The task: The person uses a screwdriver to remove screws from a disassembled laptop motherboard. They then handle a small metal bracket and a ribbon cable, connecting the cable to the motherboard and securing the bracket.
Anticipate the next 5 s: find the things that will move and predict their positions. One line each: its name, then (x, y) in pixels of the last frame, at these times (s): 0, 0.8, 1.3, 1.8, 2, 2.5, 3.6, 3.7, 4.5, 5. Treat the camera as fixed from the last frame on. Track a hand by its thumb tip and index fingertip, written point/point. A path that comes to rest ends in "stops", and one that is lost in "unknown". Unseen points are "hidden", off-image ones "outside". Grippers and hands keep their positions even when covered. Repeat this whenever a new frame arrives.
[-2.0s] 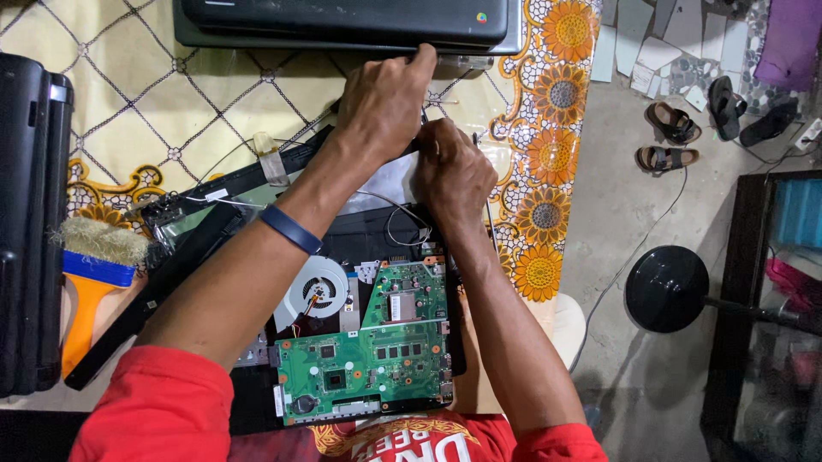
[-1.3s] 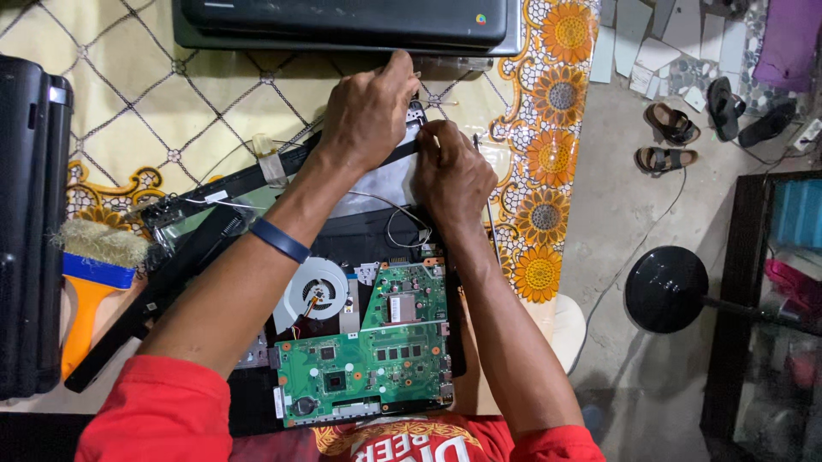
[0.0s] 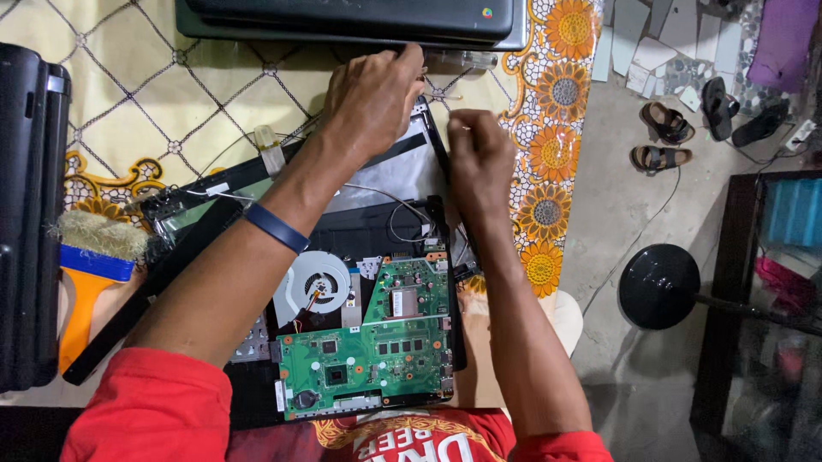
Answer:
left hand: (422, 90)/(412, 75) (420, 87)/(408, 80) (422, 84)/(400, 85) (423, 84)/(407, 91) (424, 83)/(408, 88) (425, 89)/(409, 89) (420, 85)/(405, 84) (418, 84)/(403, 84) (407, 108)/(394, 82) (405, 115)/(386, 68)
right hand: (455, 128)/(448, 126) (444, 150)/(446, 148) (442, 147)/(450, 148) (442, 147)/(451, 149) (442, 147)/(451, 148) (440, 144)/(453, 147) (431, 138)/(454, 150) (434, 139)/(454, 150) (440, 137)/(453, 149) (439, 135)/(452, 149)

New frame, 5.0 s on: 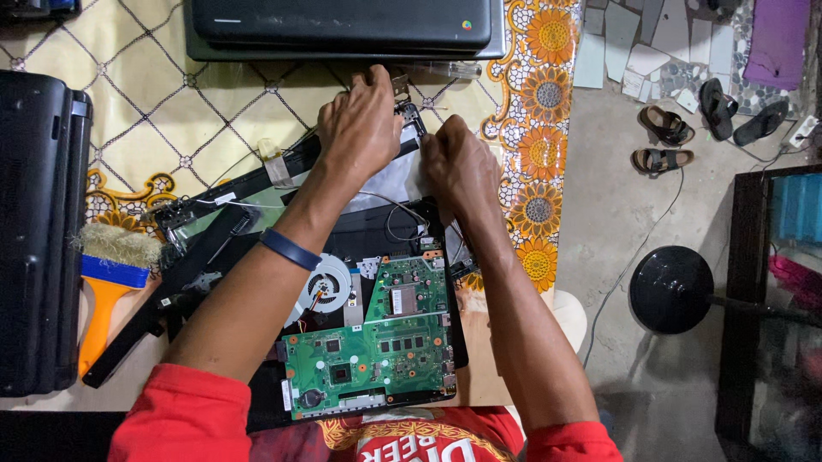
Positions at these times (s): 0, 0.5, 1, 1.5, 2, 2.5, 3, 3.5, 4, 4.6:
left hand: (397, 121)/(378, 78) (399, 122)/(381, 105) (399, 122)/(384, 113) (397, 120)/(383, 112) (399, 123)/(383, 109) (397, 121)/(383, 114) (378, 122)/(383, 109) (395, 151)/(401, 145) (425, 309)/(433, 303) (414, 345)/(417, 344)
right hand: (430, 137)/(443, 150) (422, 131)/(435, 140) (424, 133)/(433, 138) (435, 131)/(435, 141) (478, 137)/(472, 132) (460, 181)/(452, 180) (461, 195)/(448, 188) (484, 237)/(478, 212) (435, 305)/(433, 293) (427, 354)/(422, 344)

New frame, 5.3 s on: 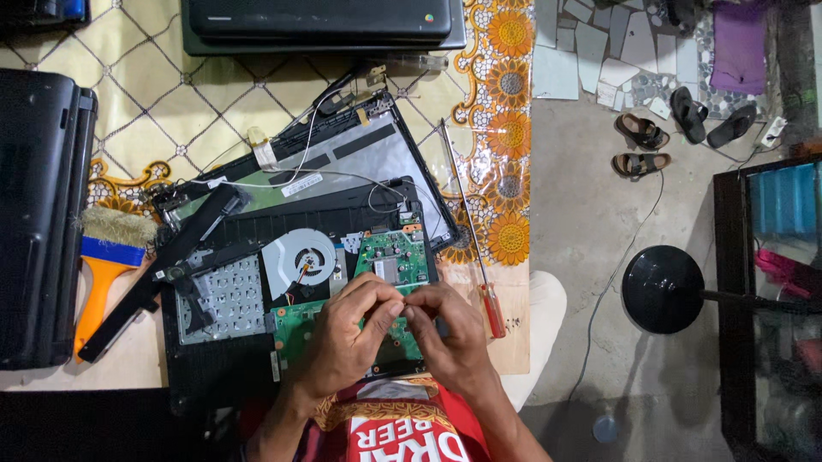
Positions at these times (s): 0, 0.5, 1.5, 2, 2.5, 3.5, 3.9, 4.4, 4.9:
long screwdriver with red handle: (470, 228) (470, 228) (470, 228) (470, 228) (475, 225) (409, 265) (396, 268) (393, 268) (378, 274)
left hand: (400, 302)/(401, 309) (396, 311)/(406, 312) (393, 327)/(392, 337) (385, 320)/(384, 326) (389, 316)/(388, 322) (397, 272)/(404, 244) (394, 272)/(397, 269) (393, 276)/(394, 274) (382, 282)/(391, 282)
right hand: (410, 310)/(409, 305) (413, 319)/(414, 315) (397, 339)/(397, 331) (438, 302)/(435, 302) (476, 261)/(478, 255) (435, 316)/(431, 315) (424, 320)/(421, 318) (421, 321)/(417, 320) (414, 322)/(411, 321)

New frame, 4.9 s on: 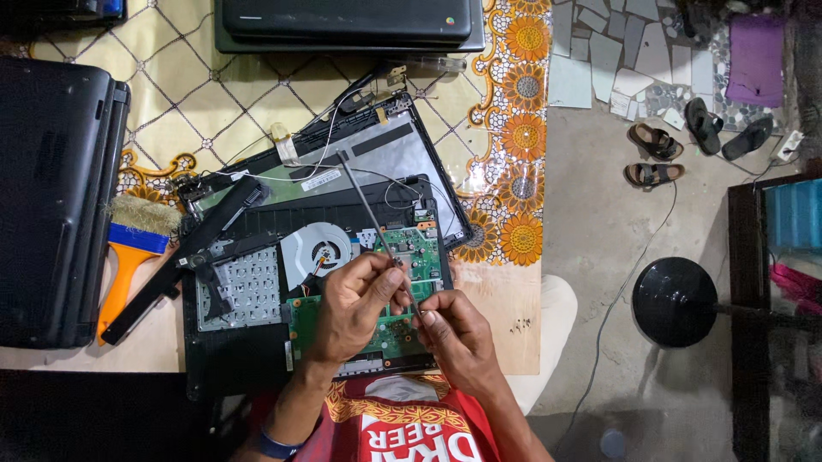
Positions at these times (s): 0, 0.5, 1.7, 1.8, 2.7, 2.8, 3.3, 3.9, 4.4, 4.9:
long screwdriver with red handle: (394, 267) (370, 272) (367, 269) (369, 271) (362, 264) (362, 263) (364, 261) stops
small metal hinge bracket: (397, 76) (397, 76) (397, 76) (397, 76) (399, 91) (404, 89) (428, 91) (461, 113) (436, 117) (374, 93)
left hand: (398, 275)/(406, 276) (372, 278)/(385, 279) (365, 270)/(378, 273) (366, 270)/(378, 275) (362, 266)/(370, 280) (361, 266)/(370, 279) (361, 265)/(371, 276) (362, 267)/(375, 272) (363, 266)/(375, 271) (366, 261)/(365, 258)
right hand: (428, 316)/(424, 315) (493, 228)/(488, 229) (476, 172)/(473, 175) (450, 133)/(448, 142) (415, 76)/(415, 84) (423, 74)/(416, 80) (450, 93)/(443, 93) (484, 114)/(478, 113) (457, 112)/(454, 113) (393, 93)/(386, 98)

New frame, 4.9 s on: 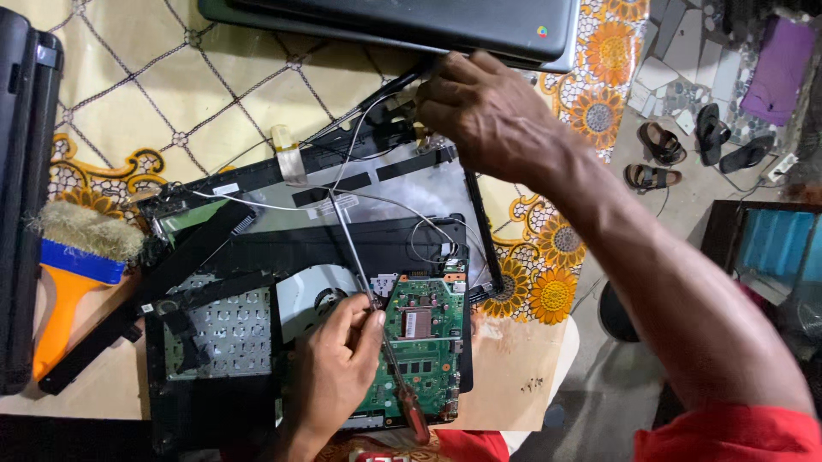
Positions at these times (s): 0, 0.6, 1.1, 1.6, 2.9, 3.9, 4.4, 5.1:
small metal hinge bracket: (419, 113) hidden hidden (442, 73) (443, 88) (440, 80) (438, 87) (443, 90)
left hand: (379, 319)/(376, 312) (387, 288)/(375, 274) (425, 106)/(426, 118) (434, 89)/(414, 113) (442, 101)/(427, 111) (439, 94)/(419, 112) (437, 99)/(427, 112) (440, 104)/(421, 117)
right hand: (441, 114)/(433, 120) (444, 96)/(446, 102) (454, 100)/(443, 99) (499, 217)/(497, 220) (486, 226)/(481, 220) stops

